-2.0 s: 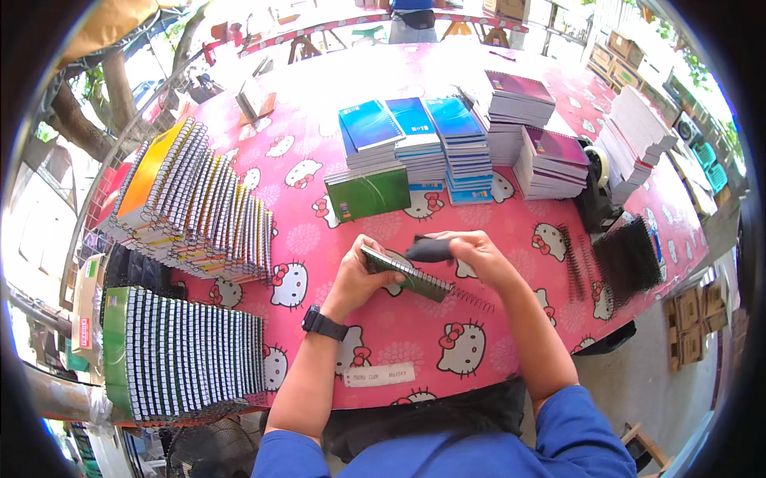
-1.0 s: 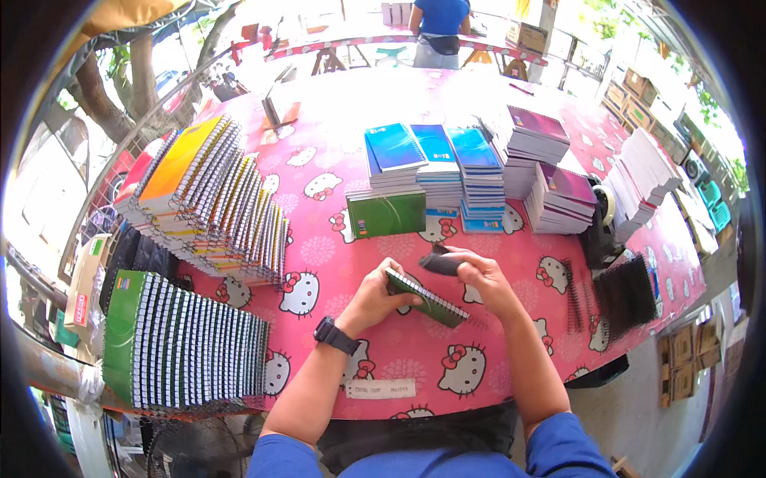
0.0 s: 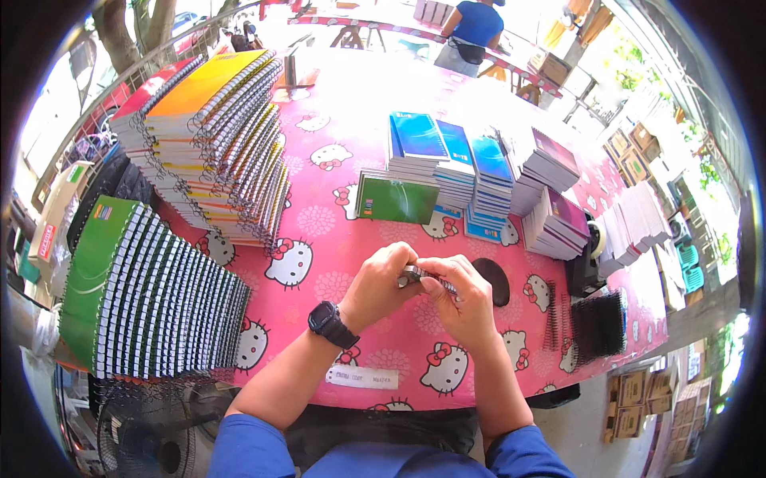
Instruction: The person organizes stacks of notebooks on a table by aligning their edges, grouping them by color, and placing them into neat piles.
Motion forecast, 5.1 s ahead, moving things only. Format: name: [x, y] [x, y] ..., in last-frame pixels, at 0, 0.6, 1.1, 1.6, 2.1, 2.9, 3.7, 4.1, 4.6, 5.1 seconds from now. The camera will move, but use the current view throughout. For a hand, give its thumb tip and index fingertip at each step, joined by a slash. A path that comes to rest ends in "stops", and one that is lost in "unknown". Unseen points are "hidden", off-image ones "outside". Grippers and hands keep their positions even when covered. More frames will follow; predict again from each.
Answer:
green notebook: [421, 281] [416, 277] [327, 223] [73, 259] [132, 241] [122, 241] [86, 270] stops
green notebook: [397, 200] [397, 200] [397, 200] [397, 200] [397, 200] [397, 200] [397, 200] [401, 198] [401, 257] [405, 268]
left hand: [418, 280]/[409, 265] [428, 284]/[416, 268] [415, 253]/[378, 189] [411, 245]/[411, 231] [42, 354]/[38, 305] [57, 268]/[88, 245] [421, 223]/[428, 213] [401, 188]/[403, 176] [406, 254]/[411, 246] [404, 264]/[412, 257]
right hand: [415, 289]/[424, 267] [412, 285]/[422, 271] [394, 174]/[398, 109] [73, 329]/[55, 338] [141, 153]/[142, 168] [164, 156]/[150, 160] [494, 231]/[488, 226] [498, 235]/[495, 228] [542, 314]/[552, 309] [542, 302]/[552, 296]

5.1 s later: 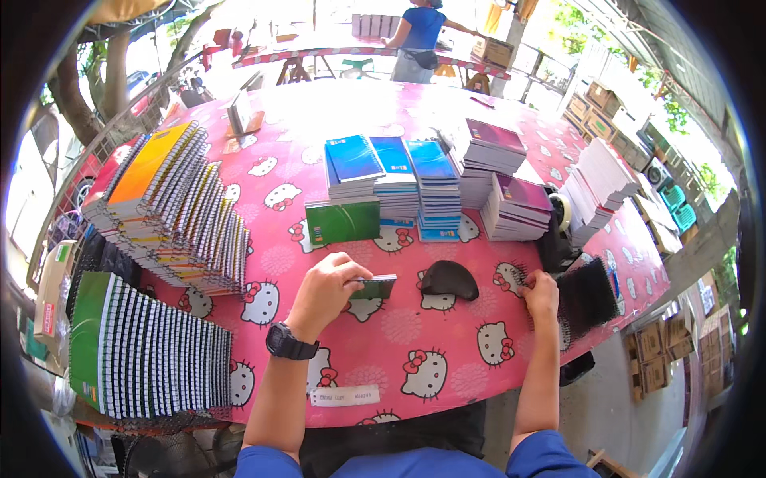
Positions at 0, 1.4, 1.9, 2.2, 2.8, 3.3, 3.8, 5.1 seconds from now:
green notebook: [365, 287] [369, 288] [365, 287] [354, 284] [355, 287] [361, 291] [360, 294] [381, 294]
black rubber pad: [449, 281] [449, 281] [449, 281] [445, 278] [434, 281] [416, 284] [417, 280] [400, 276]
black spiral coil: [525, 284] [426, 276] [420, 283] [423, 287] [425, 305] [431, 307] [433, 311] [414, 309]
left hand: [360, 284]/[366, 276] [374, 286]/[380, 279] [382, 292]/[383, 277] [393, 296]/[389, 285] [395, 298]/[388, 284] [383, 301]/[375, 279] [376, 302]/[364, 290] [376, 297]/[359, 275]
right hand: [520, 286]/[529, 279] [414, 286]/[408, 278] [406, 287]/[398, 263] [448, 264]/[444, 249] [439, 301]/[430, 259] [419, 302]/[417, 267] [421, 286]/[408, 281] [410, 285]/[404, 275]

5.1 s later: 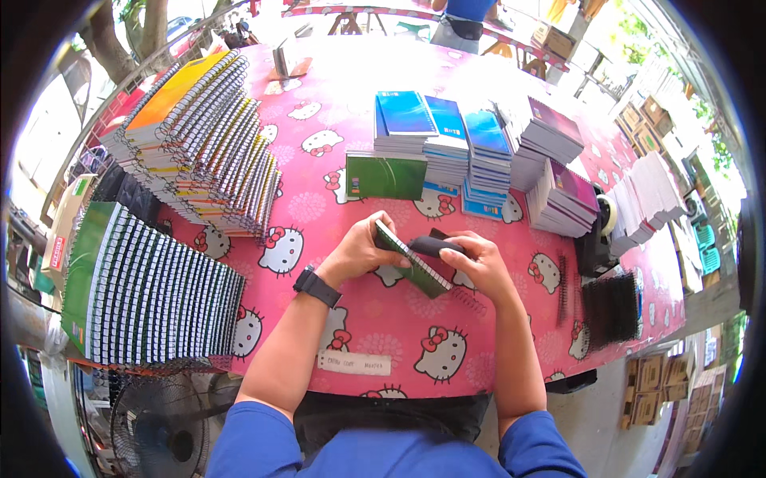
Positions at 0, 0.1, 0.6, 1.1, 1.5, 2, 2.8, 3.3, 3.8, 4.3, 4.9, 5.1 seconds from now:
green notebook: [410, 262] [412, 266] [418, 271] [427, 266] [431, 271] [441, 278] hidden [80, 292] [76, 299] [79, 273] stops
black rubber pad: [434, 246] [437, 253] [426, 245] [453, 238] stops
black spiral coil: [445, 284] [452, 290] [437, 279] [432, 244] [433, 247] [447, 279] hidden hidden hidden hidden hidden hidden
left hand: [405, 264]/[392, 237] [408, 267]/[394, 238] [412, 270]/[398, 242] [420, 255]/[409, 234] [423, 258]/[412, 245] [434, 283]/[425, 276] unknown
right hand: [444, 258]/[439, 246] [448, 261]/[438, 249] [444, 266]/[434, 247] [434, 259]/[440, 238] [427, 264]/[436, 238] [430, 282]/[447, 270] [486, 219]/[479, 210] [442, 241]/[441, 235] [438, 246]/[438, 241] [438, 250]/[438, 243] [447, 238]/[447, 235] [452, 238]/[453, 236]

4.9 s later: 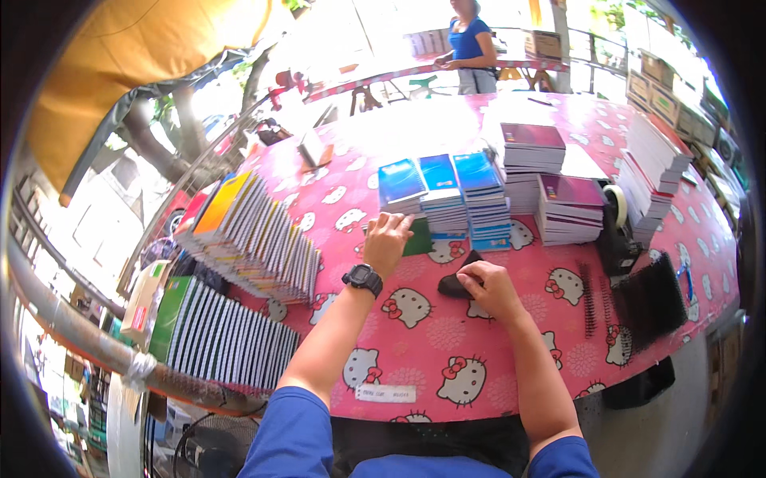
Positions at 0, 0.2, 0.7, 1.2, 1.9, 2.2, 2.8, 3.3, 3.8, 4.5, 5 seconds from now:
green notebook: [409, 238] [407, 231] [407, 237] [407, 293] [406, 287] [397, 288] [398, 292] [401, 293] [397, 292] stops
black spiral coil: hidden hidden hidden [590, 280] [518, 235] [523, 237] [463, 287] [460, 290] [454, 290] [446, 294] [454, 303]
left hand: [411, 231]/[411, 220] [407, 221]/[406, 210] [408, 229]/[404, 218] [412, 289]/[409, 278] [416, 290]/[414, 283] [418, 292]/[416, 284] [420, 297]/[418, 288] [423, 299]/[424, 289] [419, 297]/[416, 290] [418, 297]/[416, 290] [434, 310]/[428, 297]
right hand: [461, 276]/[463, 273] [465, 275]/[467, 273] [469, 273]/[470, 269] [589, 290]/[599, 282] [514, 246]/[513, 236] [521, 248]/[526, 239] [457, 293]/[453, 278] [454, 294]/[449, 284] [445, 300]/[440, 286] [442, 302]/[440, 290] [459, 283]/[468, 250]

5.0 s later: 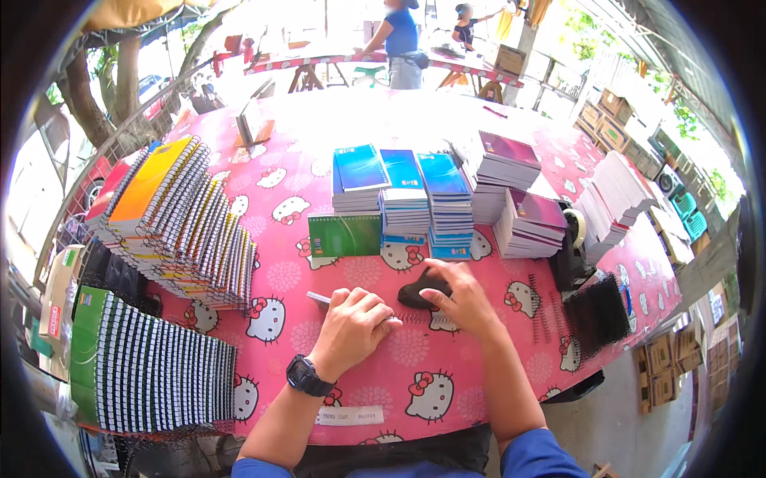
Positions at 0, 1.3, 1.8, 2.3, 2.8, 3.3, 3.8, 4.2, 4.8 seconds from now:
green notebook: [349, 308] [362, 315] [358, 309] [387, 317] [398, 322] [386, 309] [392, 304] [380, 313] [376, 327]
black rubber pad: [425, 290] [407, 311] [394, 311] [398, 300] [405, 292] [471, 280] stops
black spiral coil: [419, 318] [429, 341] [419, 332] [420, 329] [408, 323] [396, 309] [398, 300] [395, 306] [399, 330]
left hand: [395, 325]/[390, 310] [376, 325]/[370, 314] [363, 314]/[345, 272] [377, 316]/[363, 296] [386, 322]/[374, 301] [374, 311]/[357, 289] [377, 307]/[361, 290] [385, 313]/[369, 302] [398, 329]/[375, 317]
right hand: [421, 296]/[430, 260] [419, 326]/[404, 311] [410, 315]/[402, 304] [416, 303]/[403, 297] [408, 306]/[407, 289] [441, 307]/[431, 299] [463, 287]/[458, 273] [376, 316]/[381, 297] [380, 342]/[393, 326]

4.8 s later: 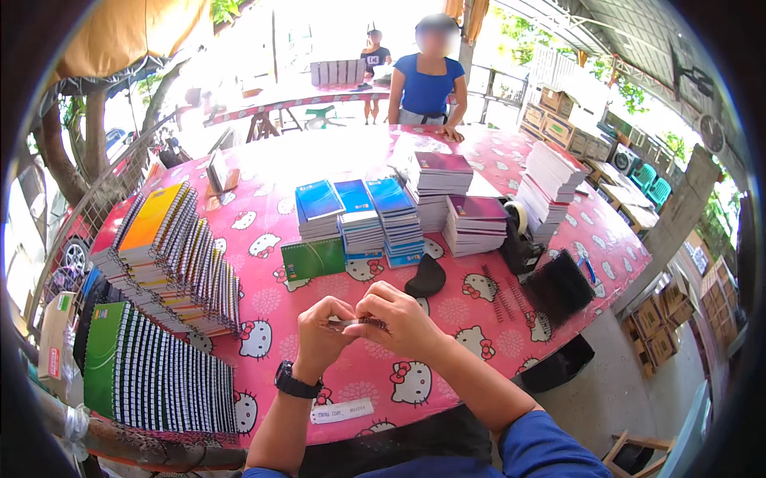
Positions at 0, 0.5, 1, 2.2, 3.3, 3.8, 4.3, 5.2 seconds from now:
green notebook: [349, 324] [315, 368] [59, 372] [97, 351] stops
green notebook: [314, 258] [314, 258] [314, 258] [314, 258] [316, 260] [356, 371] [379, 373] [379, 368]
black spiral coil: hidden hidden hidden hidden [496, 296] [496, 296] [500, 290] [437, 350]
left hand: [368, 323]/[348, 316] [321, 371]/[268, 334] unknown
right hand: [353, 330]/[362, 316] [301, 364]/[290, 349] [71, 273]/[70, 218] [134, 313]/[138, 272] [332, 255]/[335, 241] [377, 349]/[376, 346] [503, 277]/[508, 275] [426, 361]/[420, 351]

